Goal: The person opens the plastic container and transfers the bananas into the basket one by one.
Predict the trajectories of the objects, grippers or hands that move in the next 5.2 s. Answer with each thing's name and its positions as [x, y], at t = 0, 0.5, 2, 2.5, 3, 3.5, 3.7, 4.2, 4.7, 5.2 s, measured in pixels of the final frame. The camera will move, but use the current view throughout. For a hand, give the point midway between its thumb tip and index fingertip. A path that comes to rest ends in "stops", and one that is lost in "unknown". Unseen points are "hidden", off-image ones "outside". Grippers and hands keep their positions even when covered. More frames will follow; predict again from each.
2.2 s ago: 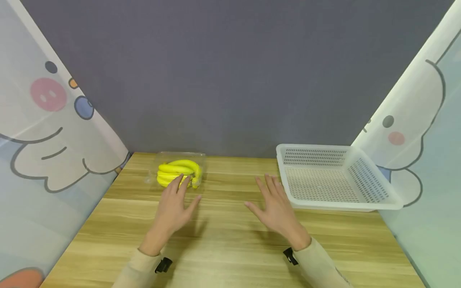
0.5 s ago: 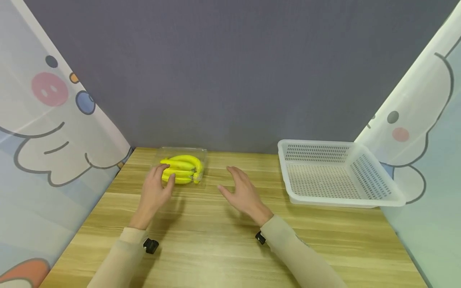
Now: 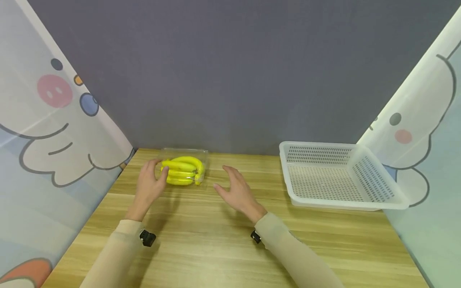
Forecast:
clear plastic clamshell container: [181, 167] [181, 167] [181, 167] [183, 167] [184, 167] [184, 167] [184, 167] [187, 168] [192, 169] [196, 170]
bunch of three yellow bananas: [179, 173] [179, 173] [178, 173] [180, 173] [180, 173] [181, 173] [181, 173] [184, 174] [188, 175] [192, 177]
single yellow banana: [192, 160] [192, 160] [192, 160] [193, 160] [194, 159] [194, 159] [195, 159] [197, 160] [202, 161] [205, 163]
left hand: [159, 165] [152, 160] [150, 170] [153, 172] [154, 170] [156, 170] [155, 171] [159, 172] [163, 174] [167, 175]

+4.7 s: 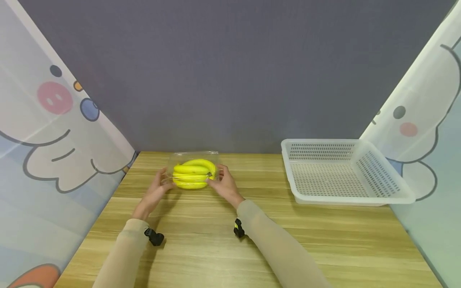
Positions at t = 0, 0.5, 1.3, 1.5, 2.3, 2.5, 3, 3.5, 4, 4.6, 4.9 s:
clear plastic clamshell container: [194, 170] [198, 171] [206, 174] [209, 174] [218, 177] [219, 177] [225, 179] [230, 182] [233, 185] [239, 190] [241, 192]
bunch of three yellow bananas: [190, 177] [195, 178] [203, 180] [205, 180] [215, 183] [217, 183] [221, 186] [227, 188] [230, 192] [236, 196] [238, 198]
single yellow banana: [204, 162] [207, 163] [216, 165] [219, 165] [227, 167] [229, 168] [234, 170] [240, 172] [243, 176] [249, 179] [251, 182]
left hand: [165, 176] [170, 177] [180, 180] [182, 181] [192, 181] [194, 182] [199, 184] [204, 186] [208, 190] [213, 196] [215, 198]
right hand: [209, 174] [215, 175] [225, 177] [227, 178] [238, 181] [240, 183] [246, 185] [252, 188] [256, 191] [263, 197] [266, 198]

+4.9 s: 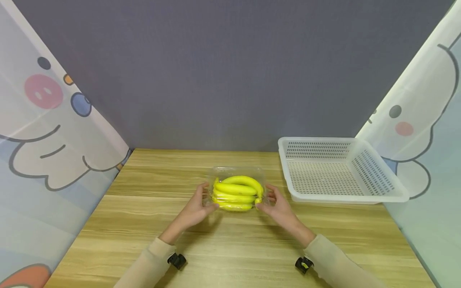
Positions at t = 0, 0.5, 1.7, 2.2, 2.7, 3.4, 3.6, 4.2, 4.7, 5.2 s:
clear plastic clamshell container: [237, 190] [240, 193] stops
bunch of three yellow bananas: [234, 197] [237, 201] stops
left hand: [211, 196] [215, 200] [216, 203] stops
right hand: [263, 197] [266, 202] [270, 206] [264, 207] [259, 209] [258, 209] [258, 209] [260, 206] [260, 203] [260, 198]

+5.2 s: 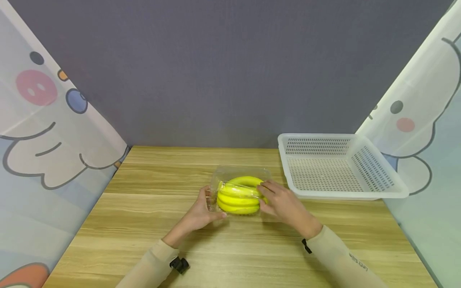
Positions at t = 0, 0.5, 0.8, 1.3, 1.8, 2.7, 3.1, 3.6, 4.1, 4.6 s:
right hand: [260, 195] [259, 189] [259, 185] [261, 179] [261, 173] [264, 164] [264, 163] [265, 162] stops

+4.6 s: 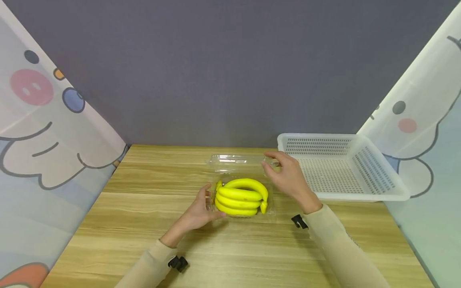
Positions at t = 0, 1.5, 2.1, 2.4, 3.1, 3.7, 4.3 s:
right hand: [264, 160] [265, 147] [266, 142] [265, 139] [266, 134] [272, 135] [269, 141]

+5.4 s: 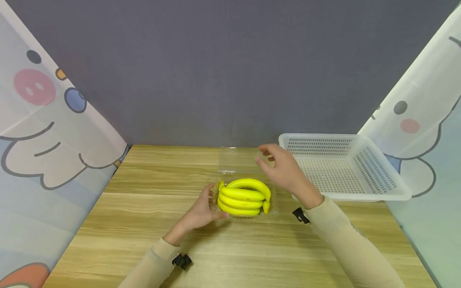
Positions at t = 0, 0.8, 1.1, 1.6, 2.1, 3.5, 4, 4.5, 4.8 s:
right hand: [257, 156] [248, 172] [247, 178] [243, 187] [243, 193] [239, 200] stops

